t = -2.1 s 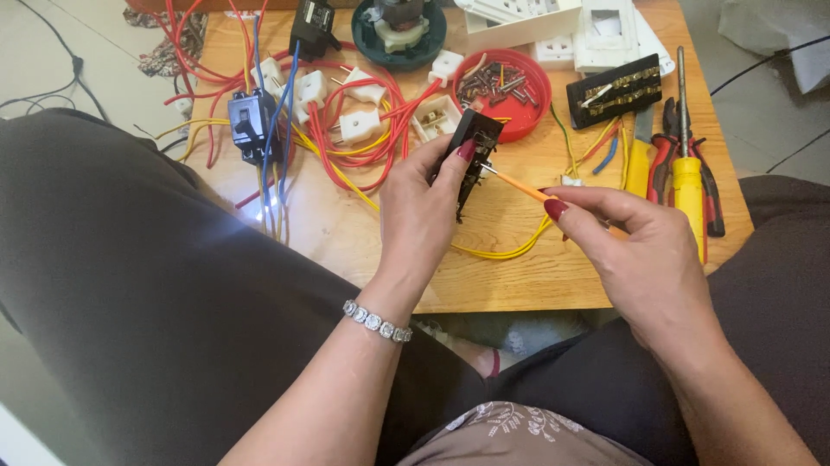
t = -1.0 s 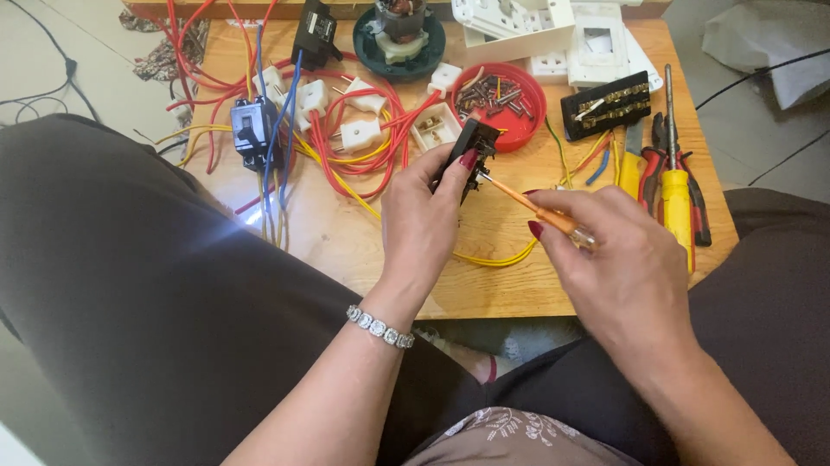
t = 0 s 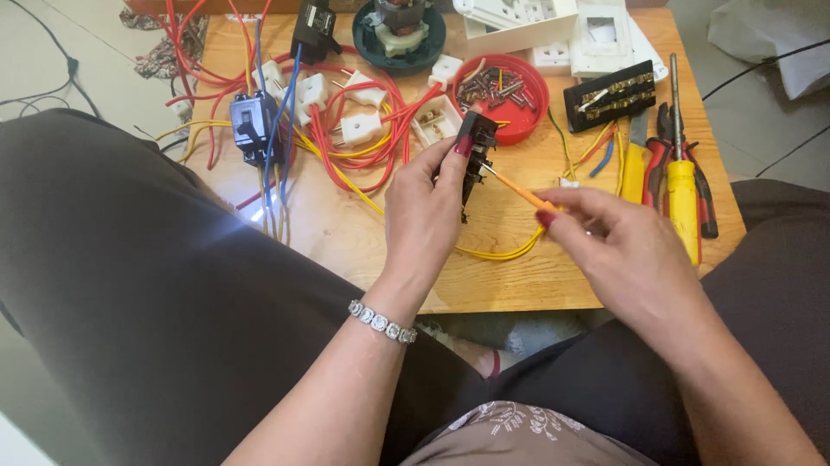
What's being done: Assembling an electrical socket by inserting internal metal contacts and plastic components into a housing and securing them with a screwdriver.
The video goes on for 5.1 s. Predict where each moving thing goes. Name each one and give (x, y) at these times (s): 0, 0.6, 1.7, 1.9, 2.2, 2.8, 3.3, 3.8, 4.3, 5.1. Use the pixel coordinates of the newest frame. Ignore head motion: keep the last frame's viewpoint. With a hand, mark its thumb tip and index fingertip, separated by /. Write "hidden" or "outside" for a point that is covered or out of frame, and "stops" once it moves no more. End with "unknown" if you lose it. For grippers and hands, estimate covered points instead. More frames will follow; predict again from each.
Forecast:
black socket housing with metal contacts: (473, 158) (476, 155) (481, 177) (481, 175) (481, 174) (471, 162) (452, 160) (455, 161) (471, 165) (492, 172)
orange tester screwdriver: (539, 203) (550, 198) (573, 167) (568, 151) stops
yellow wire: (497, 258) (497, 258) (497, 258) (497, 258) (496, 255) (490, 225) (489, 227) (492, 233) (498, 240) (500, 241)
left hand: (460, 152)/(468, 145) (463, 155)/(471, 143) (452, 159)/(468, 155) (455, 150)/(464, 151) (454, 152)/(462, 151) (446, 125)/(461, 147) (427, 125)/(461, 144) (408, 137)/(461, 149) (418, 131)/(474, 160) (458, 136)/(487, 169)
right hand: (551, 223)/(547, 206) (558, 222)/(553, 190) (595, 190)/(600, 197) (545, 224)/(559, 222) (538, 218)/(551, 218) (529, 187)/(526, 172) (538, 181)/(536, 175) (525, 170)/(532, 162) (510, 183)/(500, 187) (517, 175)/(504, 188)

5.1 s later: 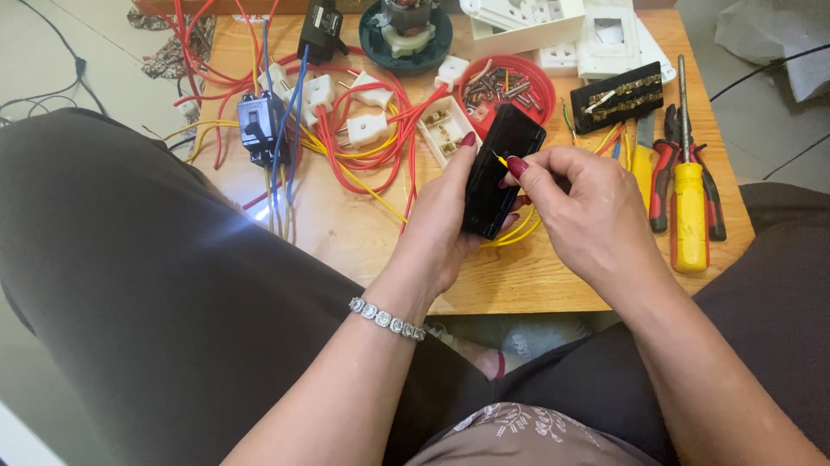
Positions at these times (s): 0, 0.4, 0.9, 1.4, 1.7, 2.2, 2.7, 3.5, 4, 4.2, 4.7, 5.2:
black socket housing with metal contacts: (501, 171) (507, 155) (523, 159) (537, 124) (476, 138) (484, 143) (500, 146) (513, 147) (513, 147) (508, 149) (495, 152) (486, 150)
yellow wire: (508, 239) (494, 241) (507, 213) (577, 126) (480, 232) (490, 219) (527, 173) (532, 174) (534, 174) (531, 174) (495, 233) (493, 233)
left hand: (466, 134)/(495, 167) (480, 143)/(487, 133) (505, 150)/(502, 103) (532, 157)/(494, 142) (470, 131)/(488, 163) (494, 142)/(506, 169) (505, 163)/(510, 195) (519, 162)/(516, 201) (518, 162)/(527, 189) (514, 159)/(527, 182) (494, 159)/(516, 184) (483, 156)/(509, 180)
right hand: (526, 173)/(512, 186) (524, 194)/(529, 158) (558, 149)/(552, 158) (583, 140)/(575, 148) (525, 157)/(516, 172) (579, 139)/(572, 122) (562, 173)/(557, 160) (567, 154)/(568, 150) (564, 154)/(566, 152) (562, 155)/(564, 155) (552, 162)/(557, 161) (543, 164)/(547, 157)

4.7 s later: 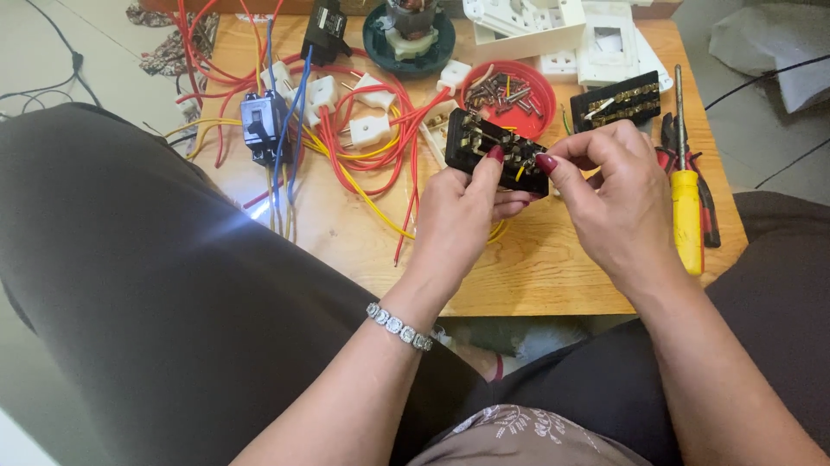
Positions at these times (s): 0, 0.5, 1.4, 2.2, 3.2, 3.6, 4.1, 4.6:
black socket housing with metal contacts: (497, 153) (488, 151) (507, 152) (528, 119) (513, 125) (509, 128) (507, 119) (511, 120)
left hand: (497, 159)/(517, 185) (485, 157)/(511, 181) (492, 151)/(522, 163) (511, 158)/(505, 136) (499, 156)/(506, 133) (493, 153)/(499, 133) (484, 146)/(487, 131) (494, 155)/(499, 125)
right hand: (553, 163)/(559, 163) (545, 165)/(549, 158) (600, 122)/(567, 132) (580, 140)/(566, 114) (559, 145)/(549, 123) (556, 149)/(542, 129) (543, 148)/(538, 121) (554, 147)/(540, 125)

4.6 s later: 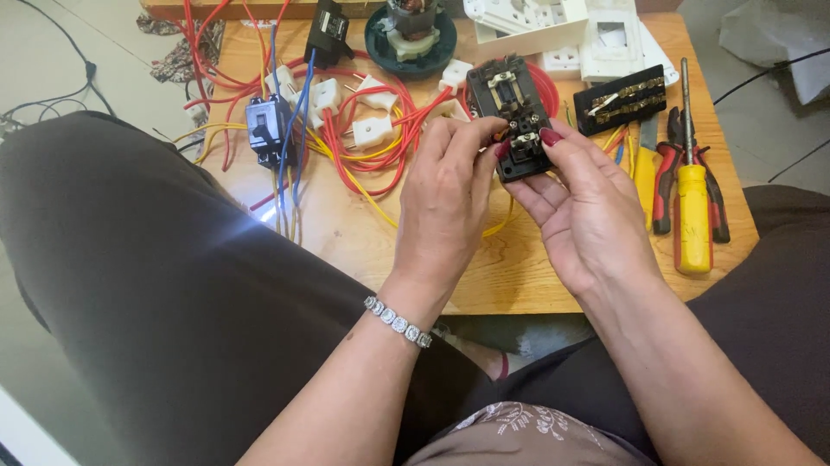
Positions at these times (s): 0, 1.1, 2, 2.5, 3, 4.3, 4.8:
black socket housing with metal contacts: (512, 118) (505, 127) (504, 120) (494, 126) (485, 135) (461, 133) (459, 122)
yellow wire: (497, 228) (492, 234) (490, 226) (488, 230) hidden (478, 234) (478, 229)
left hand: (494, 153)/(499, 123) (487, 153)/(493, 138) (477, 156)/(483, 140) (470, 154)/(472, 136) (457, 164)/(426, 110) (451, 153)/(446, 114) (456, 148)/(450, 121)
right hand: (556, 145)/(542, 123) (546, 153)/(534, 132) (540, 157)/(537, 126) (530, 163)/(520, 133) (513, 177)/(513, 141) (570, 160)/(586, 145) (604, 212)/(600, 183)

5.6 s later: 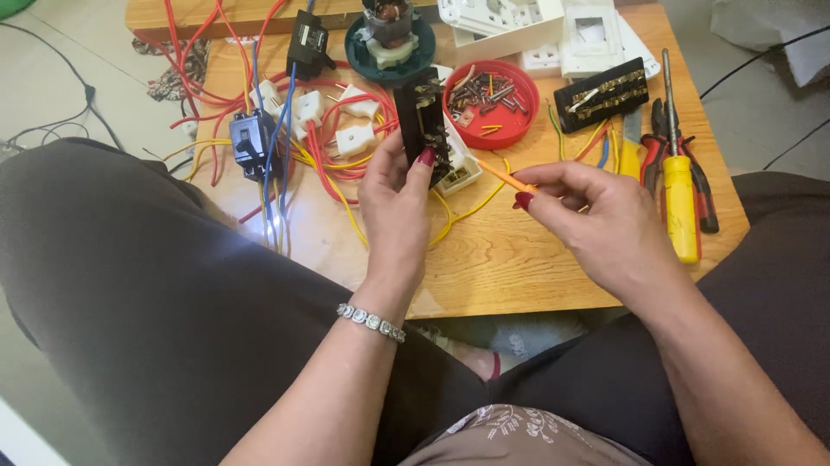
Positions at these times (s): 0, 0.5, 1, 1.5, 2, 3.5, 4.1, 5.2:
black socket housing with metal contacts: (423, 127) (427, 126) (436, 120) (444, 123) (446, 124) (455, 123) (462, 127) (464, 135)
orange tester screwdriver: (516, 184) (506, 187) (504, 187) (506, 199) (507, 191) (510, 200) (516, 207) (518, 213)
yellow wire: (446, 225) (447, 229) (444, 226) (359, 237) (357, 235) (355, 234) (354, 231) (449, 236)
left hand: (426, 163)/(416, 128) (432, 164)/(421, 130) (435, 167)/(430, 129) (439, 165)/(436, 127) (441, 168)/(440, 126) (445, 167)/(444, 124) (448, 168)/(451, 127) (453, 173)/(450, 137)
right hand: (531, 204)/(521, 183) (520, 202)/(507, 185) (522, 198)/(510, 179) (521, 198)/(510, 202) (523, 191)/(508, 214) (522, 197)/(501, 215) (525, 200)/(503, 206) (522, 203)/(493, 208)

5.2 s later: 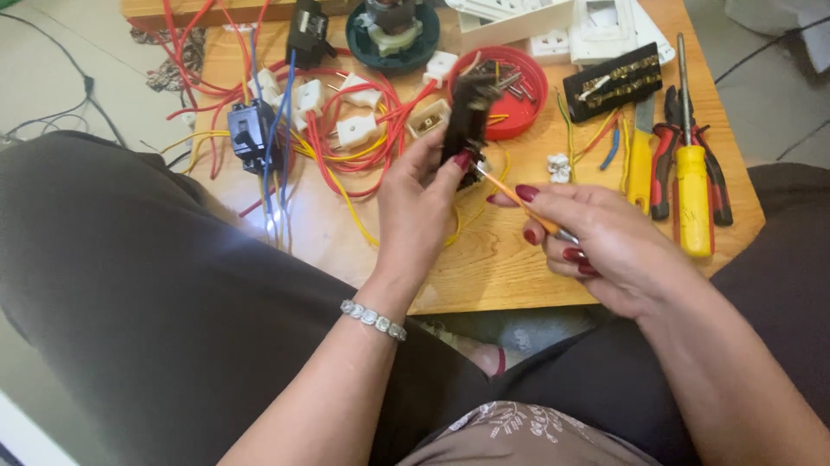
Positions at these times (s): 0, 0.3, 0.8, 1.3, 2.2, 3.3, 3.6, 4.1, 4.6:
black socket housing with metal contacts: (469, 126) (450, 130) (442, 139) (437, 139) (448, 135) (494, 128) (540, 110) (505, 112) (462, 110)
orange tester screwdriver: (525, 207) (593, 154) (557, 135) stops
yellow wire: (454, 230) (463, 233) (470, 233) (477, 234) (490, 235) (462, 230) (486, 178) (364, 227) (356, 218)
yellow wire: (480, 196) (480, 196) (480, 196) (491, 218) (478, 217) (441, 158) (523, 117) (476, 117) (431, 108)
left hand: (458, 166)/(455, 129) (435, 141)/(439, 118) (401, 119)/(419, 124) (401, 120)/(425, 127) (414, 133)/(454, 131) (459, 118)/(471, 115) (476, 121)/(446, 96) (479, 127)/(476, 125) (433, 121)/(449, 117)
right hand: (530, 196)/(499, 202) (591, 176)/(600, 148) (521, 170)/(523, 169) (521, 179)/(524, 173) (492, 165)/(483, 153) (509, 135)/(487, 155) (566, 122)/(546, 116) (519, 126)/(502, 122) (496, 164)/(482, 173)

